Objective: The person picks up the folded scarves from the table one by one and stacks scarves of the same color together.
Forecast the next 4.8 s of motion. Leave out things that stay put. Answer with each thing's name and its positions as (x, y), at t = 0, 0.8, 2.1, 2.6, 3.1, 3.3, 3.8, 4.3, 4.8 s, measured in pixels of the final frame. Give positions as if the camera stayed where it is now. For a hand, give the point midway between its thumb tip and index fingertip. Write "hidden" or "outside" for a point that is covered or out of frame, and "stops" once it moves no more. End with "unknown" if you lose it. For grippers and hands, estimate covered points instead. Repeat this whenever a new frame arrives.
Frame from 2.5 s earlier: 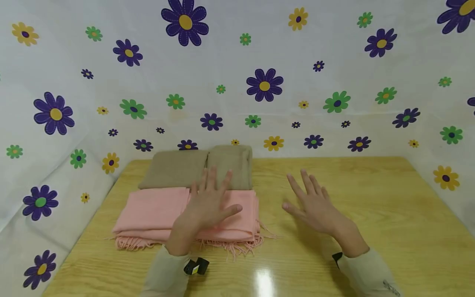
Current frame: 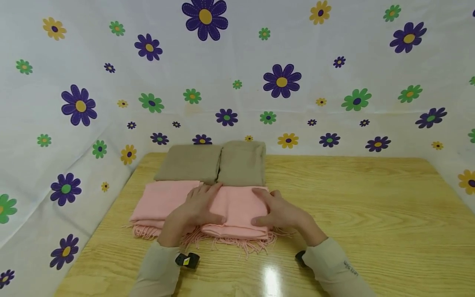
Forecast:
left hand: (218, 196) (222, 196) (216, 193) (217, 195) (218, 208) (216, 211) (217, 210) (218, 207) (221, 204)

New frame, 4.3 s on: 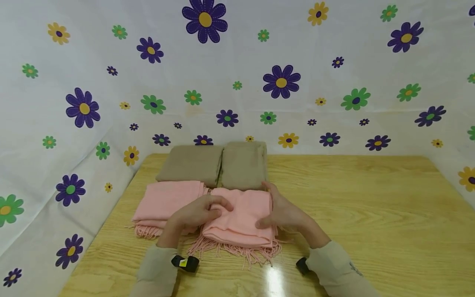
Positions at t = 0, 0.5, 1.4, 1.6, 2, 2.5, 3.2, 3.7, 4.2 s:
folded pink fringed scarf: (240, 216) (240, 214) (241, 216) (242, 216) (242, 217) (242, 217) (247, 218) (250, 218) (255, 218)
left hand: (220, 207) (222, 204) (228, 205) (228, 206) (228, 206) (228, 207) (231, 208) (233, 208) (237, 208)
right hand: (250, 198) (243, 204) (243, 209) (244, 210) (244, 211) (245, 211) (250, 213) (252, 213) (257, 212)

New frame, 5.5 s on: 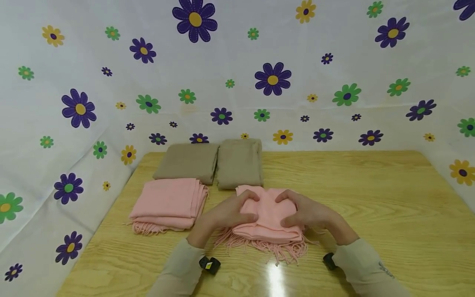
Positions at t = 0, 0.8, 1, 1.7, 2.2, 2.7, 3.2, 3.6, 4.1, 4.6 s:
folded pink fringed scarf: (269, 214) (280, 214) (284, 214) (295, 214) (295, 214) (295, 214) (296, 211) (300, 205) (304, 196) (302, 192)
left hand: (250, 204) (261, 204) (264, 204) (275, 205) (274, 205) (274, 205) (275, 203) (277, 197) (277, 187) (273, 182)
right hand: (268, 208) (280, 208) (283, 208) (294, 208) (294, 207) (294, 206) (296, 204) (300, 198) (309, 189) (308, 182)

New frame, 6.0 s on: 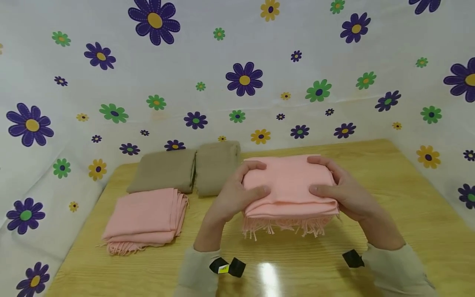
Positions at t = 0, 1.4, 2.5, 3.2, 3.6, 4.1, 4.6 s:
folded pink fringed scarf: (290, 186) (325, 179) (339, 177) (340, 182) (343, 185) (344, 186) (348, 188)
left hand: (259, 176) (285, 171) (303, 173) (305, 180) (308, 182) (309, 184) (314, 186)
right hand: (297, 172) (330, 163) (343, 160) (343, 163) (344, 166) (344, 169) (347, 170)

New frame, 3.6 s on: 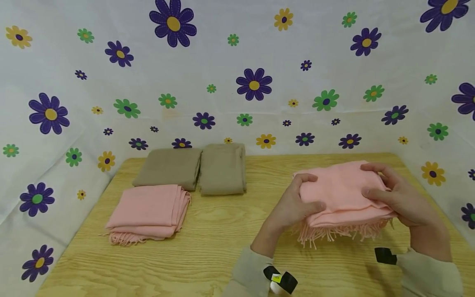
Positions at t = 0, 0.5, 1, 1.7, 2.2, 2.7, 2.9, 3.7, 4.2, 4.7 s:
folded pink fringed scarf: (344, 194) (345, 195) (348, 198) (353, 202) (353, 206) (350, 209) (349, 212) stops
left hand: (309, 189) (310, 191) (315, 193) (321, 198) (322, 203) (320, 206) stops
right hand: (346, 176) (346, 178) (349, 180) (352, 184) (351, 187) (348, 192) (348, 195) (350, 200) (351, 203) (351, 204)

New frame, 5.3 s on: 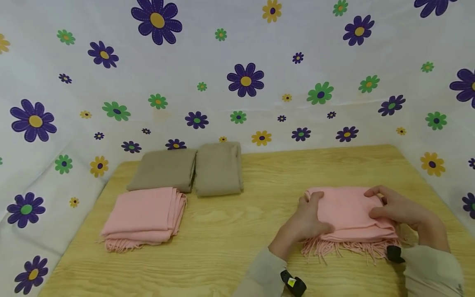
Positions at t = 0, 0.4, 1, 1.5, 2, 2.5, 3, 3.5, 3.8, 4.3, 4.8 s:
left hand: (317, 205) (316, 208) (316, 207) (315, 205) (312, 205) (311, 205) (303, 201) (304, 195) (300, 195) unknown
right hand: (352, 201) (351, 203) (351, 202) (352, 202) (351, 204) (353, 205) (353, 190) (346, 185) (340, 184) (333, 183) (327, 178)

